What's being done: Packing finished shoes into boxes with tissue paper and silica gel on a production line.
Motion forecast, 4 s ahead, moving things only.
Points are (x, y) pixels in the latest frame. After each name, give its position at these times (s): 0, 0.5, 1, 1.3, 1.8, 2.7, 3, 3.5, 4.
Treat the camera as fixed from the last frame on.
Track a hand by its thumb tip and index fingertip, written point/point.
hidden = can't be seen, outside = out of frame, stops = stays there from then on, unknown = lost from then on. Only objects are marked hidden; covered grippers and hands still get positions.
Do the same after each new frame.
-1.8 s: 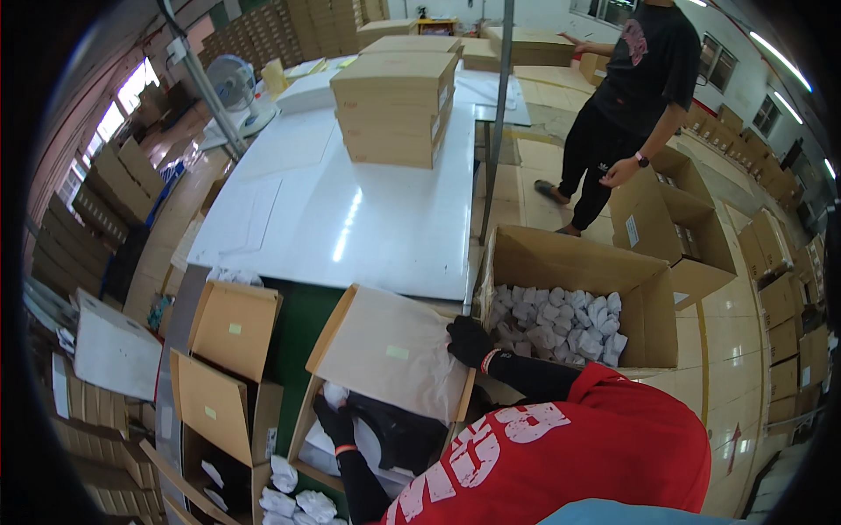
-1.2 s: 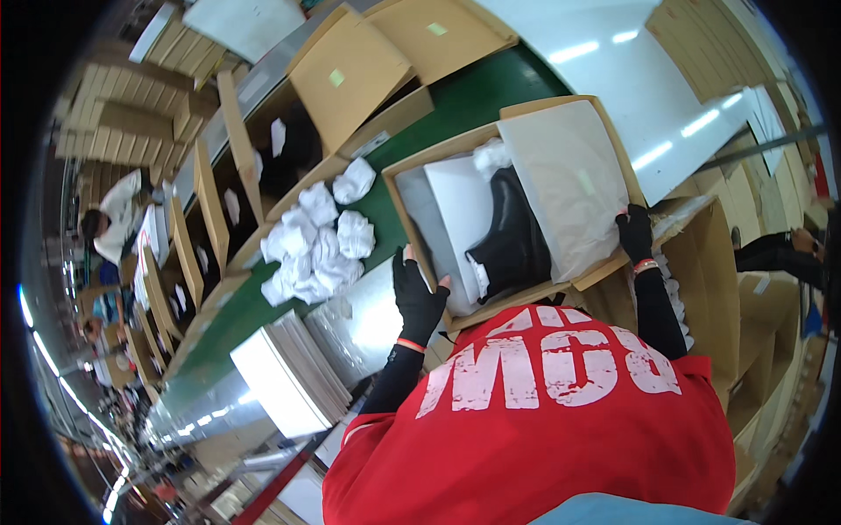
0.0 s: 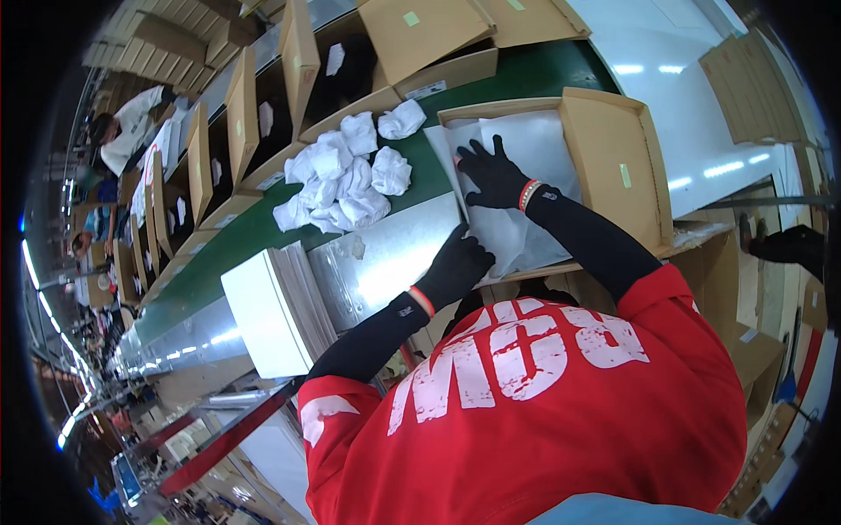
cardboard shoe box: (552, 181) (557, 184) (557, 190) (623, 166) (633, 158) (659, 109) (654, 105) (677, 108) (711, 118)
left hand: (479, 265)/(486, 261) (480, 275)/(470, 273) (475, 236)/(481, 222) (466, 209)/(472, 193) (492, 259)/(496, 240) (516, 270)/(513, 253) (525, 258)/(523, 241) (512, 271)/(506, 257) (483, 270)/(474, 238)
right hand: (472, 198)/(463, 162) (459, 176)/(457, 141) (668, 209)/(675, 207) (737, 144)/(741, 122) (613, 231)/(621, 185) (677, 170)/(688, 151) (674, 172)/(671, 169) (691, 165)/(683, 162) (681, 180)/(661, 174)

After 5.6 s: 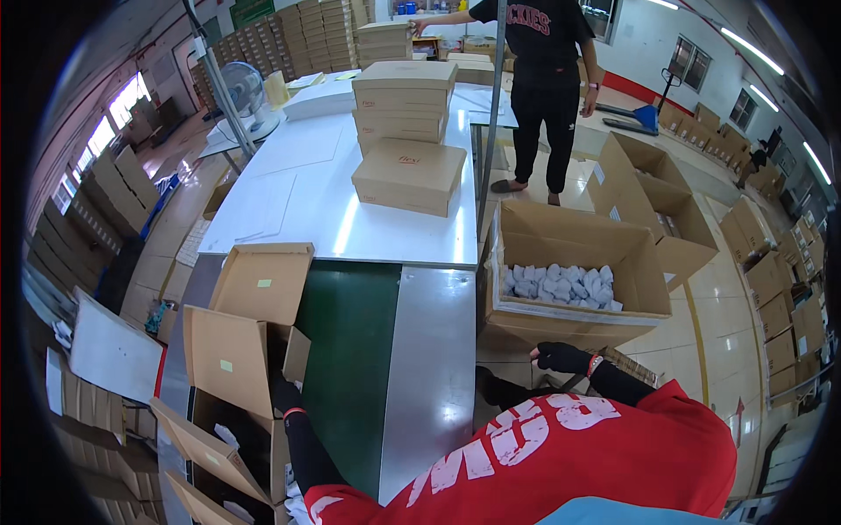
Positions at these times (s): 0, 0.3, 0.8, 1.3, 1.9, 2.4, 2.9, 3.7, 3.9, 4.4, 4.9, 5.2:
cardboard shoe box: (263, 315) (316, 320) (385, 345) (414, 355) (422, 346) (419, 354) (429, 354) (434, 413) stops
black ankle boot: hidden (314, 372) (314, 372) (385, 417) (368, 416) (384, 503) outside outside stops
black ankle boot: hidden (393, 373) (393, 373) (393, 373) (398, 378) (425, 470) (409, 521) outside stops
left hand: (290, 382)/(279, 368) (353, 372)/(342, 361) (430, 429)/(423, 417) (418, 410)/(384, 419) (407, 410)/(372, 414) outside outside outside outside unknown
right hand: (533, 365)/(530, 359) (487, 372)/(481, 357) (478, 388)/(460, 379) (497, 386)/(478, 386) (508, 367)/(487, 366) (513, 367)/(491, 364) (513, 413)/(494, 409) outside outside (536, 501)/(518, 504) outside outside

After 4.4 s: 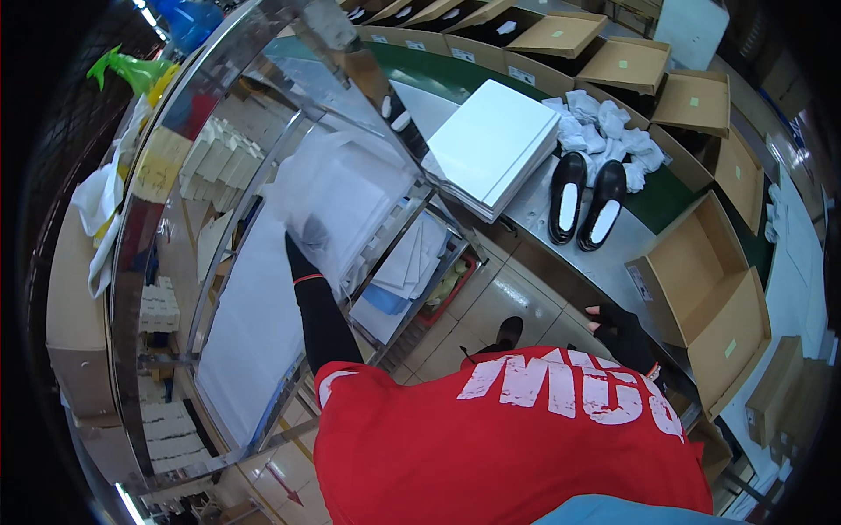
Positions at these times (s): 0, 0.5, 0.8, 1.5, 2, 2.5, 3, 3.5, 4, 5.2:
white tissue paper sheet: (302, 256) (422, 253) (466, 257) (707, 302) (657, 324) (718, 297) (704, 293) (729, 298) (723, 301) (696, 310)
left hand: (298, 222)/(306, 215) (484, 275)/(482, 270) (309, 261)/(298, 254) (655, 227)/(678, 190) (674, 175)/(677, 167) (676, 158)/(689, 150) (648, 276)/(646, 258) (656, 282)/(658, 256) (663, 289)/(669, 262) (562, 253)/(546, 226)
right hand: (589, 327)/(590, 310) (549, 253)/(550, 220) (594, 231)/(602, 208) (782, 410)/(792, 398) (746, 441)/(755, 430) (747, 436)/(755, 426) (741, 449)/(753, 440) (722, 371)/(737, 341) (701, 326)/(728, 281) (673, 341)/(698, 295)

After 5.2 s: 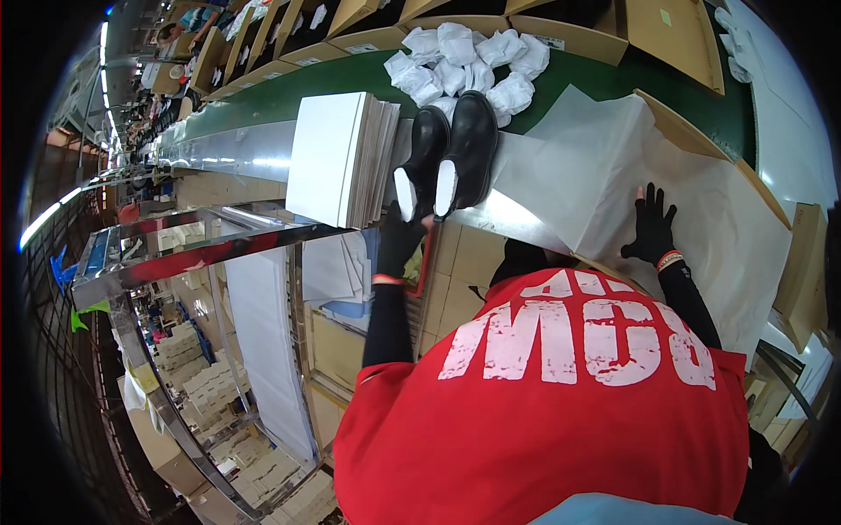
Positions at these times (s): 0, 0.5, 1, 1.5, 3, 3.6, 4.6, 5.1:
black ankle boot: (420, 160) (414, 211) (661, 208) (644, 171) (663, 172) (637, 169) (638, 179) (638, 179)
white tissue paper sheet: (644, 210) (667, 219) (681, 229) (677, 227) (668, 230) (668, 230) (657, 222) (696, 243)
crumpled white paper wad: hidden hidden hidden hidden (621, 245) (618, 266) (592, 249) hidden
left hand: (424, 219)/(400, 200) (337, 153)/(344, 150) (585, 216)/(582, 180) (582, 226)/(592, 186) (583, 250)/(612, 210) (592, 259)/(617, 244) (514, 197)/(509, 190) (623, 328)/(636, 318)
right hand: (626, 254)/(644, 187) (591, 254)/(596, 176) (677, 203)/(659, 199) (664, 168)/(647, 163) (606, 255)/(618, 219) (647, 228)/(648, 186) (646, 266)/(657, 234) (575, 259)/(573, 215)

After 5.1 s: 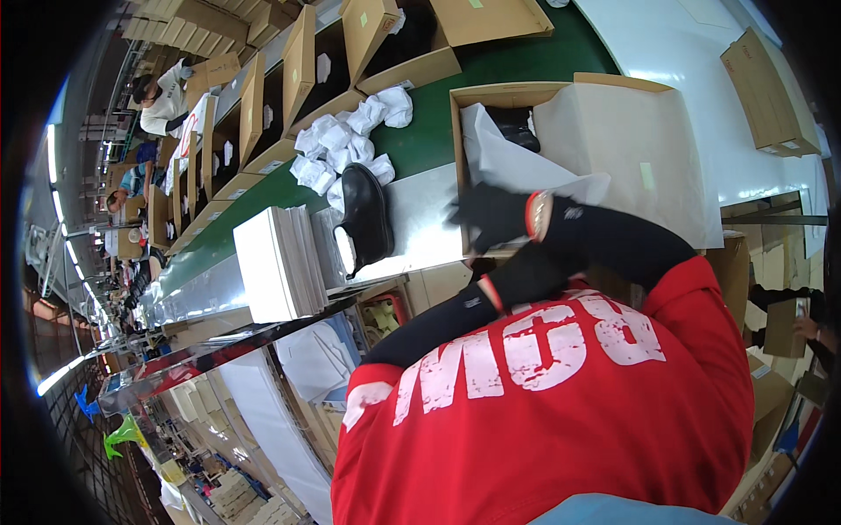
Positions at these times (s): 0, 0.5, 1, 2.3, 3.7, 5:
cardboard shoe box: (572, 168) (572, 168) (521, 173) (503, 175) stops
black ankle boot: (363, 219) (363, 219) (363, 219) (363, 219) (363, 219) (481, 209)
white tissue paper sheet: (591, 164) (576, 168) (524, 176) (485, 177) (561, 174) (566, 179)
white cardboard divider sheet: (263, 265) (263, 265) (263, 265) (264, 224) (460, 174) (424, 143)
left hand: (566, 279)/(574, 264) (460, 211)/(446, 184) (323, 207)/(319, 199) (240, 241)/(249, 246) (436, 179)/(417, 148) (476, 218)/(468, 195)
right hand: (481, 248)/(462, 214) (553, 220)/(528, 167) (505, 265)/(489, 228) (504, 238)/(499, 209) (558, 232)/(580, 184) (564, 243)/(594, 194)

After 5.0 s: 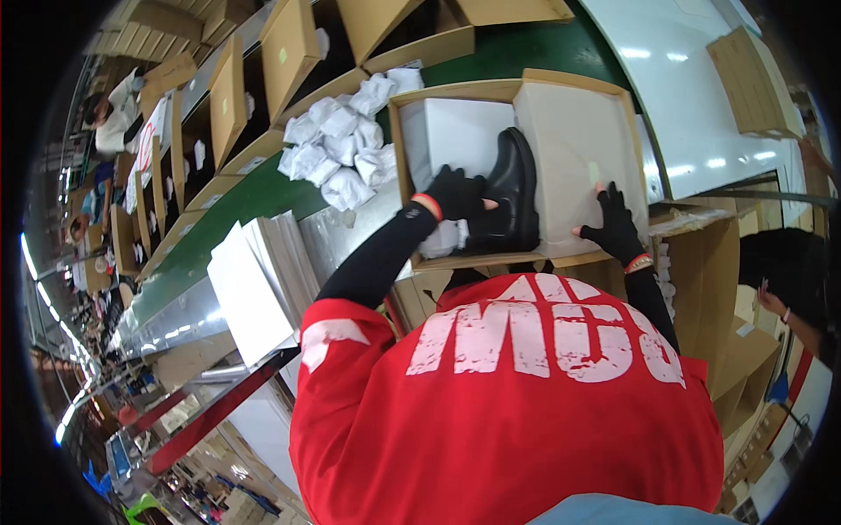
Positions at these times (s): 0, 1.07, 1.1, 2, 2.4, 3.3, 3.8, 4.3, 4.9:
cardboard shoe box: (519, 168) (519, 168) (519, 168) (508, 180) (501, 176) (514, 166) (514, 166) (513, 171) (532, 163)
black ankle boot: (499, 203) (497, 181) (497, 181) (497, 181) (497, 181) hidden hidden hidden hidden
white tissue paper sheet: (576, 168) (571, 165) (571, 165) (571, 165) (560, 173) (436, 175) (450, 166) (461, 171) (470, 166)
crumpled white paper wad: hidden (462, 203) (468, 208) (510, 114) (500, 115) hidden hidden hidden hidden
left hand: (491, 212)/(478, 187) (435, 219)/(422, 166) (454, 231)/(446, 170) (505, 125)/(499, 104) (406, 188)/(385, 167) (412, 227)/(423, 198) (417, 264)/(423, 243) (425, 270)/(427, 244) (414, 215)/(403, 194)
right hand: (577, 232)/(604, 183) (491, 217)/(488, 176) (491, 218)/(489, 177) (608, 225)/(625, 218) (594, 224)/(608, 223) (489, 231)/(489, 225) (429, 166)/(424, 136) (454, 139)/(452, 111) (638, 181)/(648, 167)

